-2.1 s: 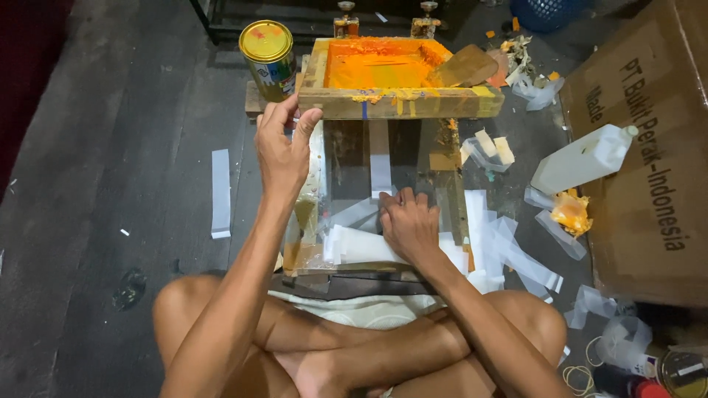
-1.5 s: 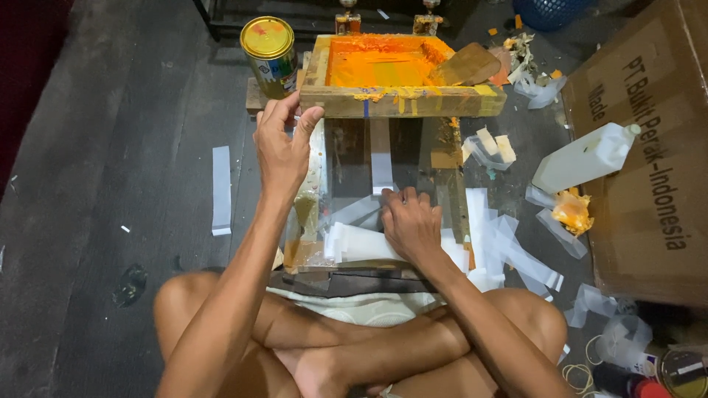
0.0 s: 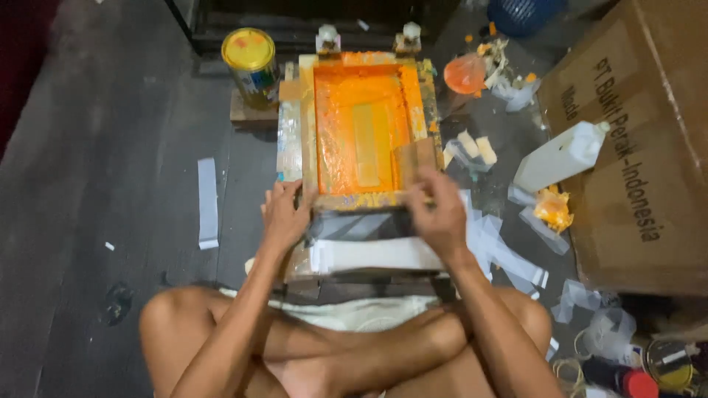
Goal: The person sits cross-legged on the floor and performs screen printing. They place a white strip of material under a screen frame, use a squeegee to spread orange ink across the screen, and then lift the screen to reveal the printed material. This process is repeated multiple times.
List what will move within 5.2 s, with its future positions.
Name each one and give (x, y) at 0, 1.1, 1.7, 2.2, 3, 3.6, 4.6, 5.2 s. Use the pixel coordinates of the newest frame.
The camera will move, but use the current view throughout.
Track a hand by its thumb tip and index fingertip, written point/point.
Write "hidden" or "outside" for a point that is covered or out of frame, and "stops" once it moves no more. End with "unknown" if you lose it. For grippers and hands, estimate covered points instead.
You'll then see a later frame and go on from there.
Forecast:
wooden squeegee: (417, 163) (369, 124) (374, 165) (362, 96) (376, 174) (366, 99) (368, 143) (361, 131)
left hand: (318, 186)/(303, 185) (312, 142)/(302, 141) (311, 147)/(301, 141) (310, 128)/(300, 122) (312, 132)/(300, 125) (309, 131)/(300, 124) (311, 138)/(298, 132) (311, 140)/(299, 133)
right hand: (406, 191)/(413, 173) (371, 133)/(368, 137) (378, 179)/(374, 173) (369, 108)/(365, 105) (381, 178)/(373, 168) (373, 109)/(367, 102) (373, 158)/(369, 148) (371, 144)/(365, 136)

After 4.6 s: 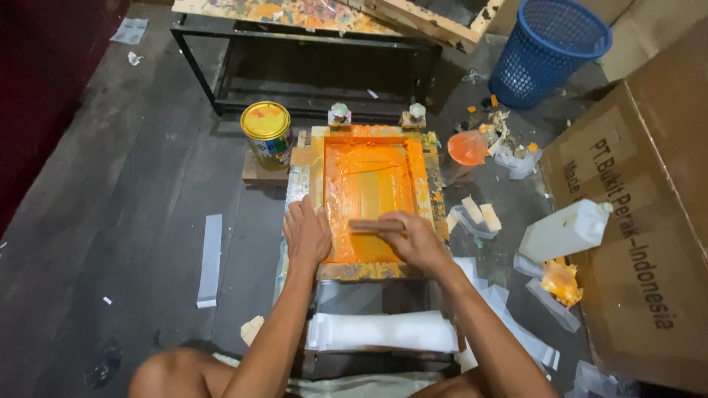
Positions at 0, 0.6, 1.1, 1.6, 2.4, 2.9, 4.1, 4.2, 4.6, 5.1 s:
wooden squeegee: (376, 226) (372, 210) (377, 248) (369, 176) (377, 254) (368, 174) (367, 174) (365, 173) (372, 237) (377, 256)
right hand: (381, 232)/(377, 222) (379, 216)/(373, 208) (383, 255)/(377, 246) (372, 182)/(368, 172) (382, 257)/(378, 252) (368, 180)/(367, 170) (375, 179)/(370, 170) (369, 180)/(365, 170) (381, 241)/(373, 233) (392, 259)/(381, 248)

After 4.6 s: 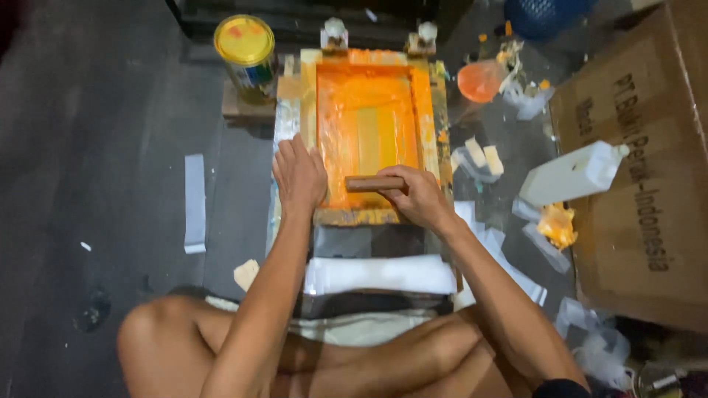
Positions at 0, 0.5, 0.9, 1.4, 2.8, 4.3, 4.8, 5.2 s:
wooden squeegee: (375, 184) (379, 204) (368, 108) (371, 179) (374, 207) (375, 170) (370, 130) (375, 204)
right hand: (385, 188)/(376, 179) (395, 207)/(385, 196) (373, 114)/(370, 103) (378, 185)/(372, 176) (386, 209)/(376, 200) (384, 178)/(375, 166) (378, 140)/(373, 128) (390, 199)/(376, 194)

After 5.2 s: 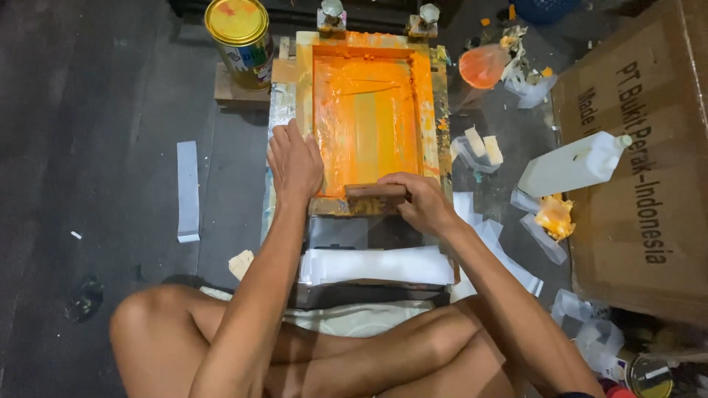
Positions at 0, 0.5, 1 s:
wooden squeegee: (376, 193) (367, 90) (375, 178)
right hand: (392, 188)/(377, 183) (374, 101)/(369, 86) (381, 180)/(374, 177)

